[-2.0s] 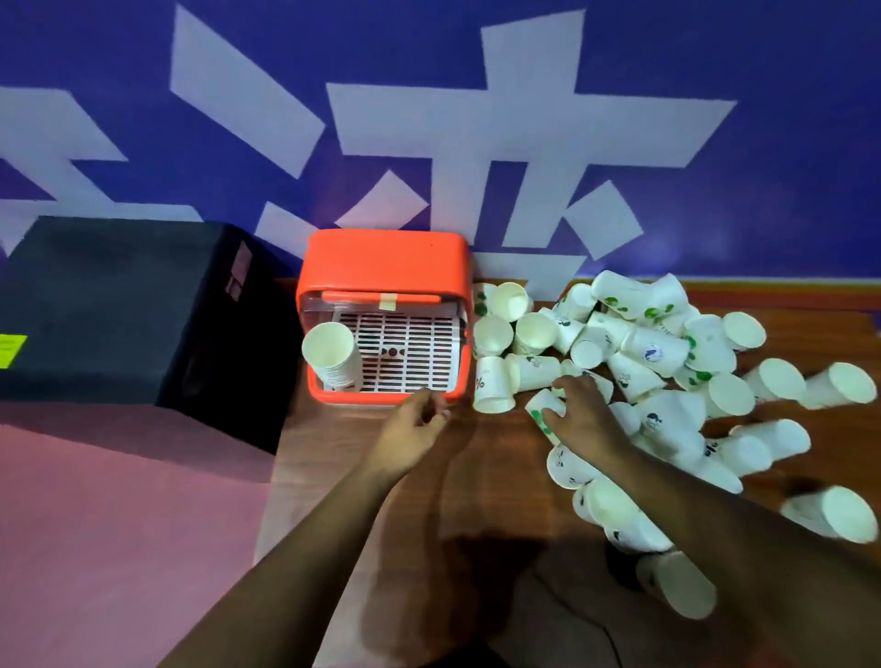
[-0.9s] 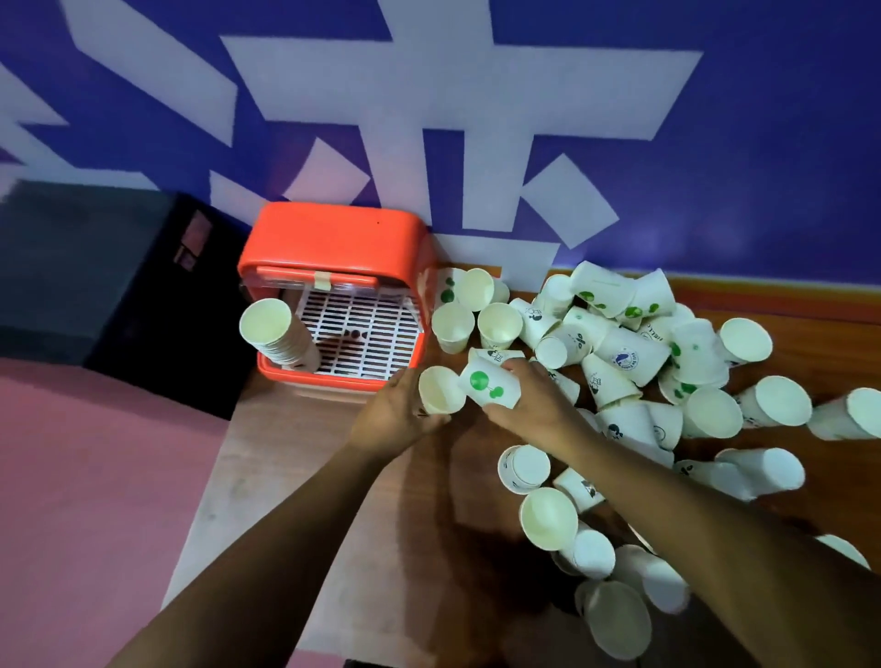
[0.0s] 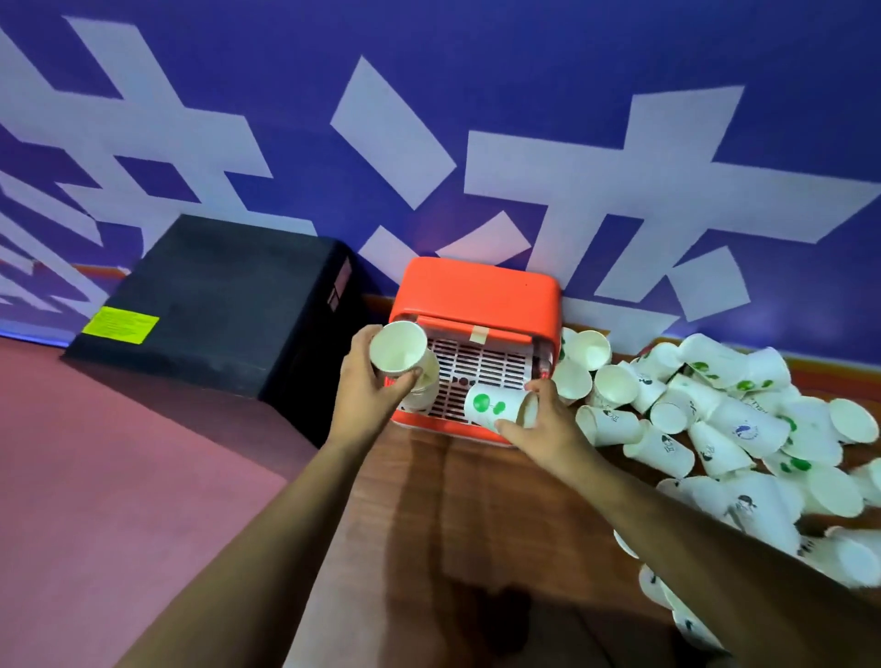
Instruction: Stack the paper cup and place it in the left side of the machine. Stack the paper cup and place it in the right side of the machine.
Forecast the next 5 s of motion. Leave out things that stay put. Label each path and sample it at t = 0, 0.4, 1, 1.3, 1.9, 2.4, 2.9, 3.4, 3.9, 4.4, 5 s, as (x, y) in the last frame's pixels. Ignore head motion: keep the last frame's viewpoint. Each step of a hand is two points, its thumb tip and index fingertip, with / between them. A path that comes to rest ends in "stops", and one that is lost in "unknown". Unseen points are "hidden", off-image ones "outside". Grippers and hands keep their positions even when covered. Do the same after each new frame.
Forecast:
stack of white paper cups: (420, 386) (420, 386) (424, 382) (428, 382) (442, 363) (442, 340) (437, 350) stops
white paper cup: (399, 351) (407, 370) (424, 366) (428, 367) (440, 350) hidden hidden hidden hidden hidden hidden
white paper cup with dark print: (614, 386) (614, 386) (614, 386) (614, 386) (614, 386) (614, 386) (614, 386) (614, 386) (617, 388) (631, 407) (540, 442)
white paper cup: (673, 410) (673, 410) (673, 410) (673, 410) (673, 410) (673, 410) (673, 410) (672, 411) (658, 417) (695, 394) (579, 423)
left hand: (416, 375)/(389, 332) (420, 393)/(403, 350) (433, 399)/(420, 348) (433, 405)/(417, 349) (425, 377)/(431, 359) (426, 346)/(432, 338) (424, 385)/(428, 382) (603, 403)/(599, 396) (611, 398)/(610, 396) (620, 405)/(613, 402) (553, 435)/(529, 396)
right hand: (497, 423)/(524, 389) (491, 412)/(520, 387) (482, 423)/(513, 381) (484, 405)/(503, 375) (445, 386)/(450, 364) (447, 354)/(455, 352) (467, 384)/(478, 367) (678, 419)/(693, 394) (680, 425)/(687, 409) (731, 385)/(727, 386) (605, 399)/(599, 422)

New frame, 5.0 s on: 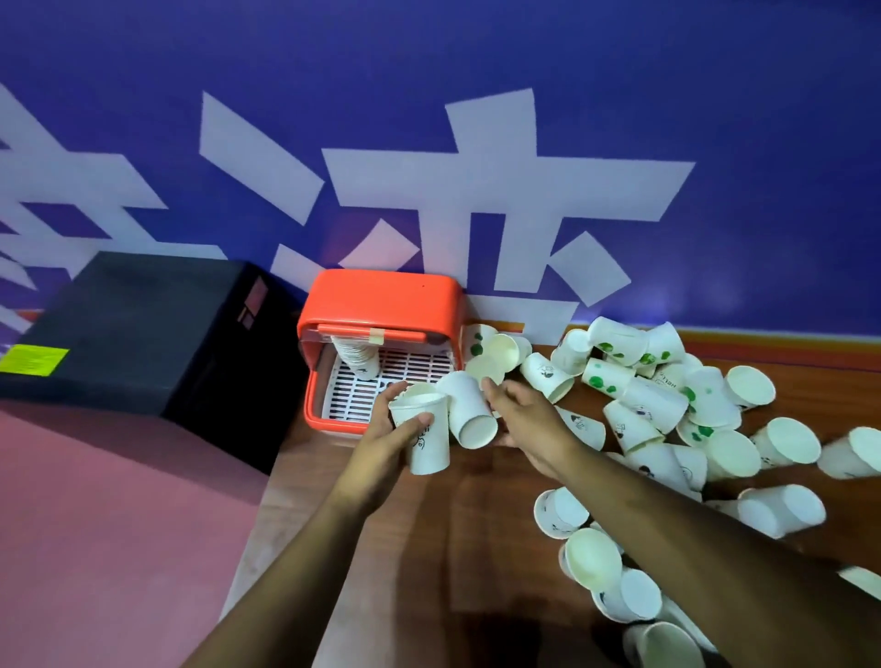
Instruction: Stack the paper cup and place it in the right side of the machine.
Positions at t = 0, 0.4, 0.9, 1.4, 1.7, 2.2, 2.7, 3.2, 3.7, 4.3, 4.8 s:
white paper cup with dark print: (423, 430) (363, 417) (332, 411) (383, 368) (414, 388) (416, 402) (416, 402) (416, 402) (416, 402) hidden hidden
white paper cup: (467, 409) (450, 402) (416, 387) (403, 392) hidden hidden hidden hidden hidden hidden hidden
white paper cup with black logo: (522, 417) (522, 417) (522, 417) (522, 417) (522, 417) (522, 417) (519, 409) (516, 419) (489, 402) (404, 388) (403, 396)
white paper cup with black logo: (581, 430) (581, 430) (581, 430) (581, 430) (581, 430) (581, 430) (564, 413) (559, 423) (549, 411) (473, 403) (436, 382)
left hand: (428, 420)/(414, 387) (367, 409)/(365, 390) (333, 402)/(335, 387) (390, 392)/(380, 354) (416, 410)/(410, 370) (403, 416)/(400, 385) (500, 427)/(495, 399) (504, 436)/(503, 396) (488, 433)/(475, 388) (412, 405)/(384, 359) (398, 399)/(388, 376)
right hand: (481, 382)/(482, 405) (439, 409)/(465, 373) (404, 412)/(436, 369) (435, 397)/(443, 377) (434, 388)/(438, 380) (433, 410)/(437, 385) (560, 427)/(568, 386) (562, 439)/(566, 406) (544, 434)/(562, 393) (460, 414)/(484, 377) (426, 402)/(449, 364)

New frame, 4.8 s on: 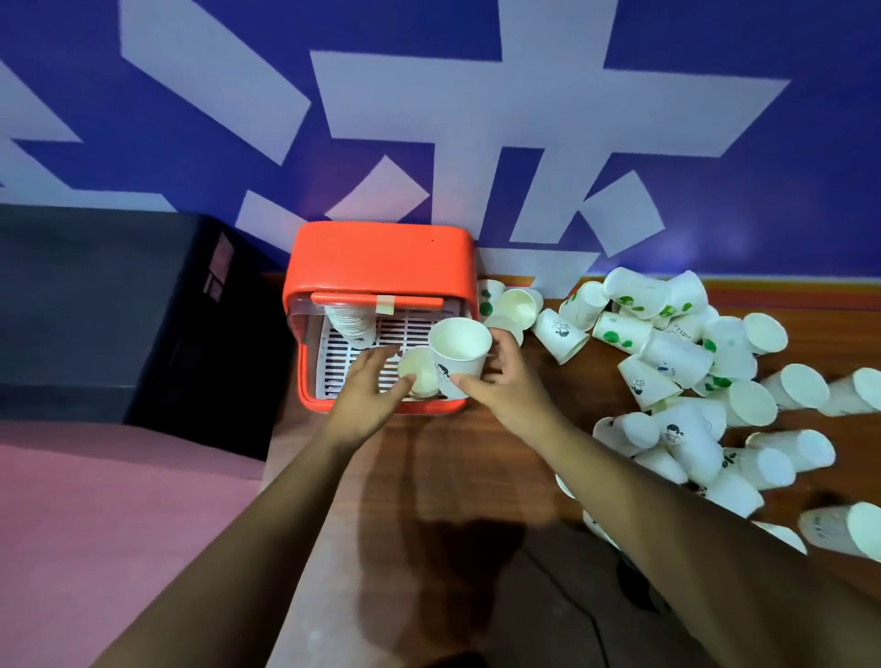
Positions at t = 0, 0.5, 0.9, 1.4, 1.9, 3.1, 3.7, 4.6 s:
white paper cup with black logo: (460, 354) (421, 360) (420, 372) (420, 372) (420, 372) hidden hidden hidden
white paper cup: (504, 332) (504, 332) (504, 332) (500, 335) (507, 366) (416, 357) (406, 375) hidden
white paper cup with black logo: (560, 335) (560, 335) (560, 335) (557, 335) (547, 348) (495, 371) (433, 368) (414, 370)
white paper cup with small print: (518, 309) (518, 309) (518, 309) (518, 309) (518, 309) (518, 309) (518, 309) (566, 352)
left hand: (414, 375)/(397, 347) (408, 371)/(401, 341) (404, 373)/(389, 355) (520, 375)/(506, 344) (513, 396)/(495, 365) (430, 376)/(405, 339) (389, 355)/(392, 355) (476, 405)/(485, 401)
right hand: (453, 379)/(474, 333) (415, 386)/(428, 347) (436, 394)/(441, 359) (569, 356)/(584, 329) (556, 372)/(575, 348) (498, 384)/(521, 356) (420, 396)/(443, 338) (554, 371)/(560, 362)

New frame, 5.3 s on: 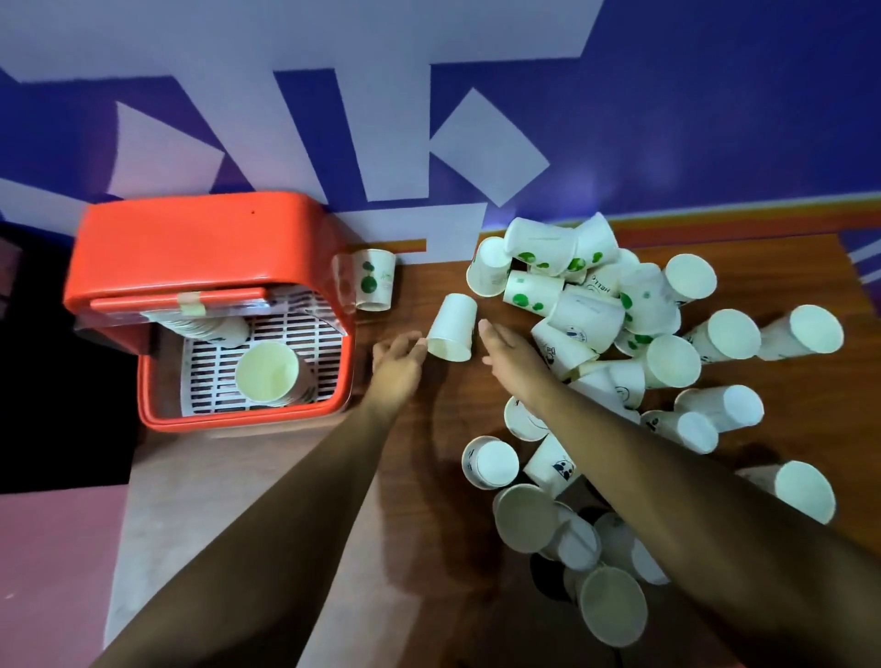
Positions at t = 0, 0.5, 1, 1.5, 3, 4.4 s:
white paper cup with small print: (453, 328) (437, 345) (354, 394) (315, 409) (230, 386) hidden
paper cup with green dots: (373, 280) (373, 280) (373, 278) (386, 291) (231, 347) (270, 376)
left hand: (423, 338)/(428, 334) (451, 389)/(423, 335) (367, 404)/(339, 370) (326, 416)/(302, 380) (207, 366)/(203, 315) (292, 426)/(294, 433)
right hand: (482, 319)/(471, 325) (463, 300)/(450, 338) (369, 270)/(389, 273) (366, 293)/(392, 281) (219, 390)/(238, 324) (435, 402)/(443, 373)

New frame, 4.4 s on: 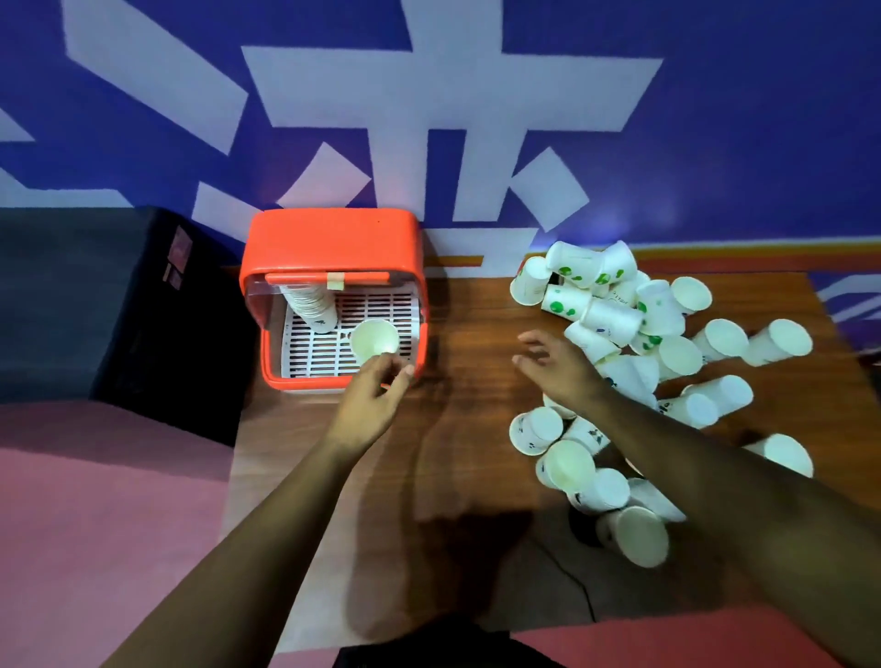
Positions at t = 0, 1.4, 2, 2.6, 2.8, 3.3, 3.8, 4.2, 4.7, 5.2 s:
paper cup with panda print: (586, 437) (444, 391) (357, 358) (375, 330) (378, 342) hidden hidden hidden hidden hidden
white paper cup with black logo: (566, 467) (516, 409) (422, 373) (437, 326) (434, 322) (374, 334) stops
white paper cup with dark print: (636, 534) (636, 534) (636, 534) (636, 534) (636, 534) (636, 534) (636, 534) (636, 534) (633, 531) (618, 529)
left hand: (409, 371)/(410, 377) (439, 408)/(432, 407) (372, 374)/(333, 317) (378, 355)/(354, 310) (377, 365)/(364, 319) (340, 326)/(346, 318) (346, 346)/(338, 327) (380, 384)/(379, 381) (601, 528)/(604, 531) (643, 586)/(648, 538)
right hand: (512, 361)/(515, 344) (518, 419)/(514, 367) (419, 379)/(412, 330) (430, 334)/(455, 293) (423, 331)/(450, 287) (362, 357)/(383, 305) (366, 357)/(393, 313) (521, 400)/(535, 377) (672, 531)/(672, 508) (661, 545)/(658, 518)

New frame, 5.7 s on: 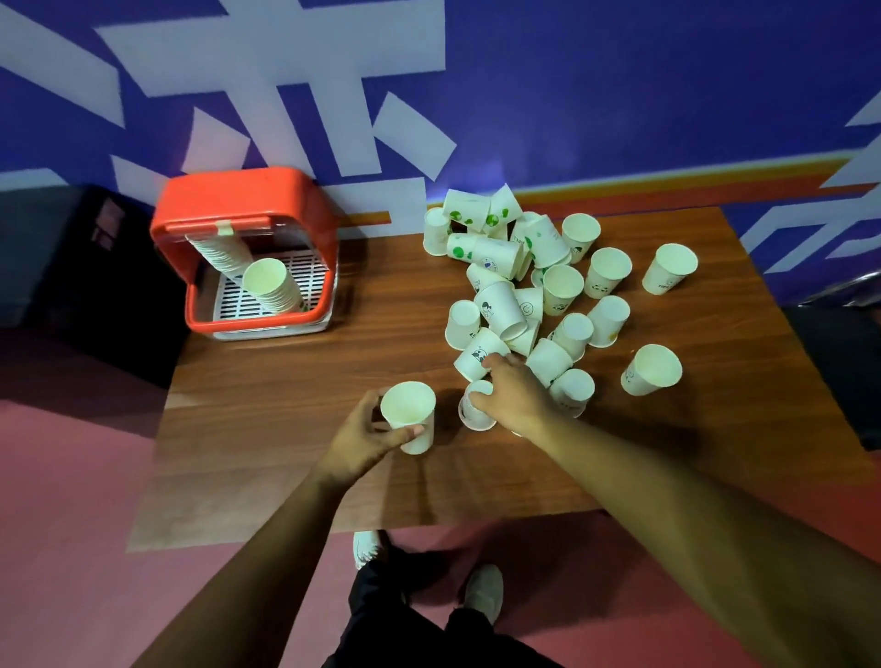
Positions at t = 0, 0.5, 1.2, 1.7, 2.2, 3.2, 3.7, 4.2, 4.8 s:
white paper cup with dark print: (409, 415) (356, 427) (254, 345) (177, 290) (166, 283) (242, 265) (267, 273) stops
white paper cup with black logo: (478, 405) (438, 402) (325, 367) (288, 288) (276, 270) hidden hidden hidden hidden
left hand: (419, 432)/(404, 400) (366, 426)/(346, 414) (215, 323)/(251, 319) (149, 268)/(180, 275) (139, 270)/(161, 264) (247, 280)/(236, 244) (253, 290)/(254, 263) (251, 304)/(248, 300) (466, 333)/(463, 295)
right hand: (474, 392)/(486, 368) (437, 390)/(451, 379) (295, 356)/(287, 319) (226, 282)/(266, 251) (233, 284)/(247, 233) (249, 261)/(264, 248) (268, 280)/(284, 253) (347, 286)/(356, 273) (492, 311)/(501, 282)

